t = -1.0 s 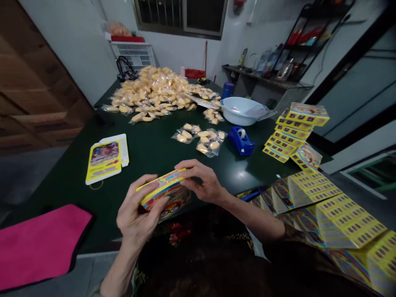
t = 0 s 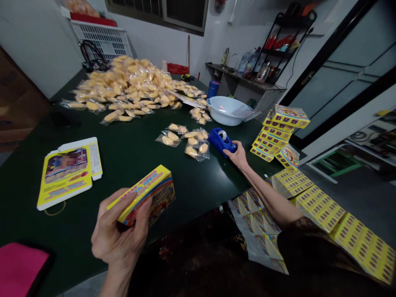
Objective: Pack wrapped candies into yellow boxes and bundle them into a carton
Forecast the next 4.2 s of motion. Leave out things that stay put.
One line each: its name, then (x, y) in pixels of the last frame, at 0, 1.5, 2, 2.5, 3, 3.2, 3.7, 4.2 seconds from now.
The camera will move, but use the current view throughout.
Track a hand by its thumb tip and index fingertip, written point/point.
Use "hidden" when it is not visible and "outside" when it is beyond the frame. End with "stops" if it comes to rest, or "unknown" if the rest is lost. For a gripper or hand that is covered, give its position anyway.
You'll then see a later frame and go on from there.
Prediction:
yellow candy box: (148, 196) (142, 199) (140, 214) (132, 231) (136, 218) (140, 215) (138, 206) (197, 201)
left hand: (149, 200)/(133, 192) (153, 204)/(138, 200) (156, 204)/(144, 209) (154, 213)/(150, 215) (148, 211)/(158, 192) (147, 214)/(155, 192) (135, 192)/(121, 188) (176, 197)/(166, 178)
right hand: (224, 150)/(232, 142) (228, 158)/(229, 161) (159, 204)/(166, 213) (154, 213)/(163, 219) (153, 208)/(159, 213) (152, 207)/(165, 207) (166, 206)/(176, 193) (216, 202)/(213, 202)

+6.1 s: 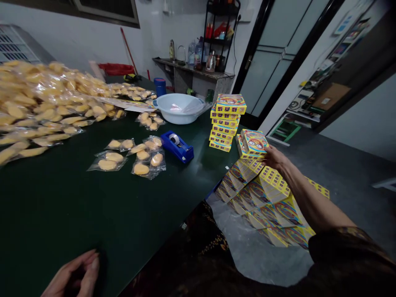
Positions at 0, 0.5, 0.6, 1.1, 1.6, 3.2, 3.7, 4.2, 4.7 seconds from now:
yellow candy box: outside outside outside outside outside (86, 279) (103, 256) (51, 274) (96, 248)

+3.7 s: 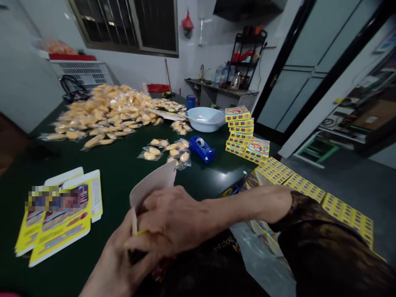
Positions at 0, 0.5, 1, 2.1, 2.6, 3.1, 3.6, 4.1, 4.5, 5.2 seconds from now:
yellow candy box: (152, 206) (126, 206) (146, 203) (140, 224) (141, 225) (139, 229) (139, 223) (136, 205) stops
right hand: (125, 265)/(144, 241) (123, 230)/(131, 224) (162, 192)/(162, 175) (156, 207)/(147, 209) (152, 213)/(145, 208) unknown

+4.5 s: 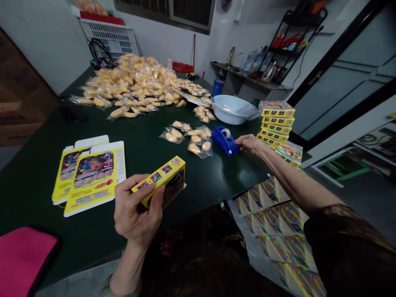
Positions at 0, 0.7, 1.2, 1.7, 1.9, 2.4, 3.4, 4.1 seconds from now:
yellow candy box: (162, 183) (163, 183) (164, 184) (167, 184) (167, 185) (170, 185) (163, 198) (174, 187)
left hand: (159, 187)/(155, 188) (159, 186)/(155, 186) (164, 186)/(156, 191) (168, 190)/(162, 191) (169, 191)/(162, 193) (165, 197)/(181, 185) (142, 170)/(142, 169) (178, 205)/(144, 171)
right hand: (234, 140)/(235, 143) (237, 147)/(242, 152) (233, 158)/(237, 163) (176, 189)/(181, 196) (176, 190)/(180, 198) (171, 193)/(180, 202) (197, 200)/(190, 186) (199, 181)/(197, 193)

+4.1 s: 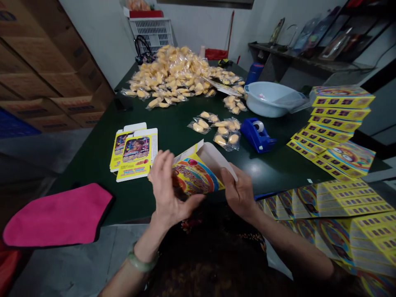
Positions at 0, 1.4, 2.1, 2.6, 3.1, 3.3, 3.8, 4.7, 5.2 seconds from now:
yellow candy box: (198, 172) (193, 166) (200, 174) (198, 176) (203, 178) (202, 180) (198, 177) stops
bunch of wrapped yellow candies: (226, 139) (244, 118) (222, 146) (224, 152) (226, 166) hidden hidden hidden hidden
left hand: (200, 188)/(174, 153) (200, 183)/(182, 151) (208, 190)/(197, 158) (208, 191)/(201, 162) (211, 195)/(206, 167) (210, 196)/(203, 168) (207, 194)/(199, 166) (208, 190)/(202, 165) (208, 190)/(202, 165)
right hand: (223, 170)/(220, 182) (257, 115)/(254, 124) (238, 145)/(235, 152) (244, 141)/(239, 144) (223, 156)/(217, 159) (214, 166)/(211, 169) (204, 168)/(201, 168) (206, 161)/(201, 158) (207, 161)/(201, 159)

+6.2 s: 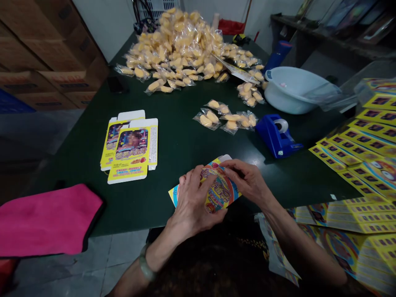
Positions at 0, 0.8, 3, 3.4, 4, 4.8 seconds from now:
yellow candy box: (212, 186) (212, 187) (179, 192) (182, 181) (208, 173) (182, 186)
bunch of wrapped yellow candies: hidden hidden (187, 197) (188, 186) hidden hidden
bunch of wrapped yellow candies: (209, 119) (209, 119) (209, 119) (203, 113) (246, 156) (176, 172)
left hand: (220, 205)/(219, 176) (220, 205)/(218, 178) (143, 180)/(156, 177) (147, 168)/(157, 169) (186, 157)/(186, 146) (151, 162)/(162, 164)
right hand: (224, 171)/(219, 168) (226, 171)/(221, 170) (219, 131)/(214, 114) (207, 117)/(202, 112) (256, 149)/(237, 148) (161, 177)/(134, 113)

